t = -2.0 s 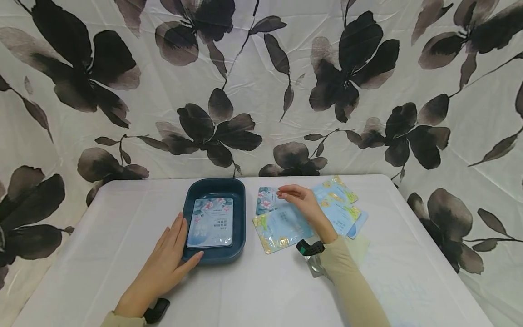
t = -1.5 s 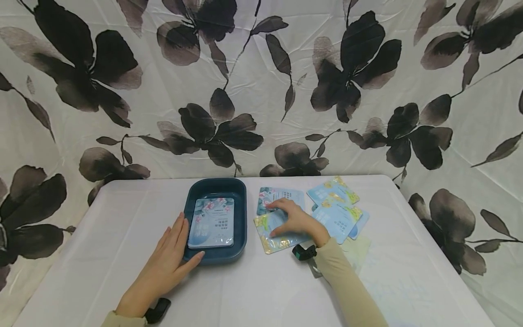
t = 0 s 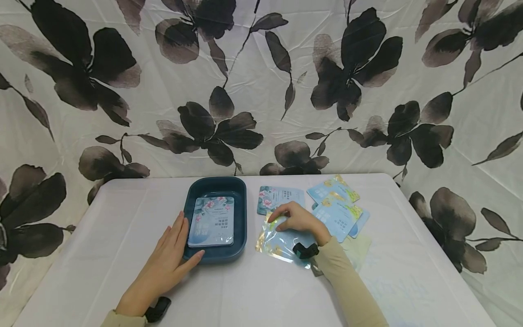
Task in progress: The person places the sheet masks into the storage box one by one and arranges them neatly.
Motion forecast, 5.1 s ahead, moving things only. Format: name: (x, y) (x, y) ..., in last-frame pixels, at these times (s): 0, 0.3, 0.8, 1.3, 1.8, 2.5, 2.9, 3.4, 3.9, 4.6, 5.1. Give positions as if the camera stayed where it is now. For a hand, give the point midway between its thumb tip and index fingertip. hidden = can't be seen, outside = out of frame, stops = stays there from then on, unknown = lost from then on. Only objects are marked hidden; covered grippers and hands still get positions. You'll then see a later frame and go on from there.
light blue sheet mask packet with yellow flowers: (285, 241) (285, 242) (283, 236) (281, 224) (278, 214) (255, 200) (237, 198) (216, 210) (208, 216) stops
right hand: (265, 224) (266, 222) (268, 213) (272, 202) (273, 195) (255, 183) (241, 181) (222, 191) (215, 199) stops

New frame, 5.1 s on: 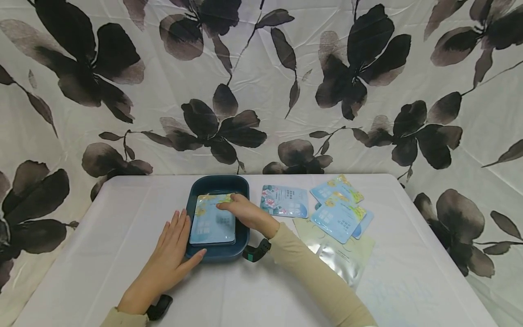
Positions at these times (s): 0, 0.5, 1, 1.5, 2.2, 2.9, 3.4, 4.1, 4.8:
blue sheet mask packet with pink flowers: (284, 201) (284, 201) (284, 201) (284, 201) (284, 201) (280, 202) (279, 205) (276, 210) (273, 221)
right hand: (218, 199) (219, 195) (229, 180) (258, 169) (271, 182) (269, 193) (271, 197) (271, 195) (272, 201)

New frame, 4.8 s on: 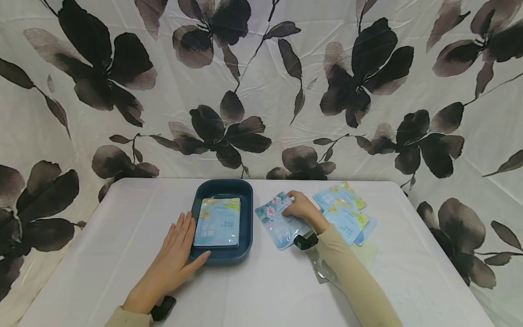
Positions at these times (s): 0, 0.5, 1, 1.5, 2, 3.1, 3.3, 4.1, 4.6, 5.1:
blue sheet mask packet with pink flowers: (283, 221) (279, 218) (278, 207) (267, 202) (253, 201) (224, 212) (222, 215) (216, 218) stops
right hand: (276, 205) (276, 198) (277, 188) (268, 185) (255, 184) (232, 196) (231, 198) (226, 201) stops

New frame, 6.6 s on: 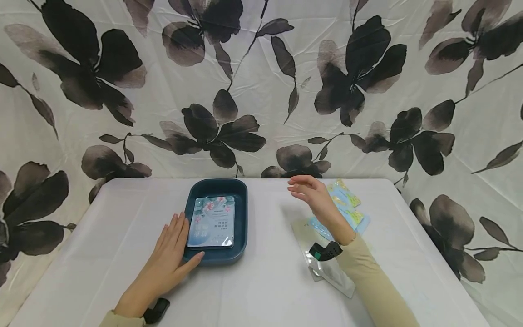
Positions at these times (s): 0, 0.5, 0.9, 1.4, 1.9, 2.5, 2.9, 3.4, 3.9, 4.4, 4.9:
light blue sheet mask packet with yellow flowers: (337, 223) (337, 223) (337, 223) (336, 223) (335, 223) (335, 222) (334, 219) (329, 217) (326, 215) (322, 215) (314, 213)
right hand: (285, 182) (330, 182) (352, 194) (340, 208) (337, 213) (338, 208) (338, 206) (334, 205) (331, 205) (326, 202) (320, 201)

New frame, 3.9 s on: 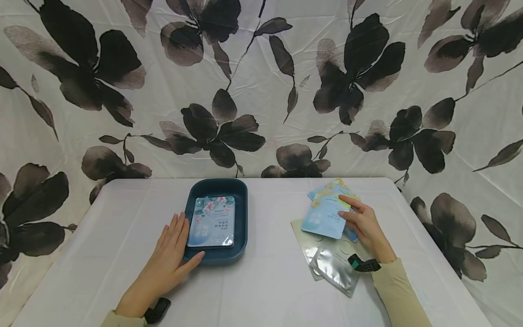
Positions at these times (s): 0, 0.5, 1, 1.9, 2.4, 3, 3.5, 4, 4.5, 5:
light blue sheet mask packet with yellow flowers: (326, 214) (322, 214) (314, 213) (296, 206) (284, 198) (266, 194) (249, 194) (229, 202) (217, 211) (210, 218)
right hand: (331, 204) (326, 201) (319, 200) (301, 192) (289, 186) (270, 180) (251, 180) (232, 186) (217, 194) (213, 201)

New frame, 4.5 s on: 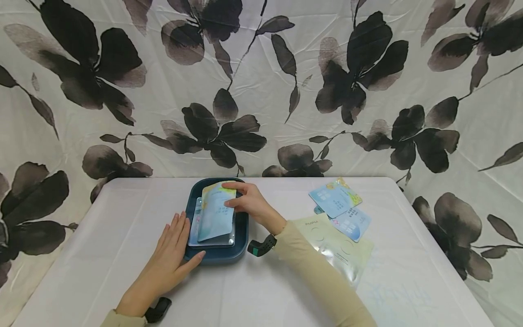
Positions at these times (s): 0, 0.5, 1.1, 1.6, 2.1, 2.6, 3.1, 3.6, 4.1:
light blue sheet mask packet with yellow flowers: (217, 212) (210, 218) stops
right hand: (217, 194) (213, 201) (216, 210) (216, 211) (199, 220) (199, 228) (199, 229) (201, 223) (223, 209)

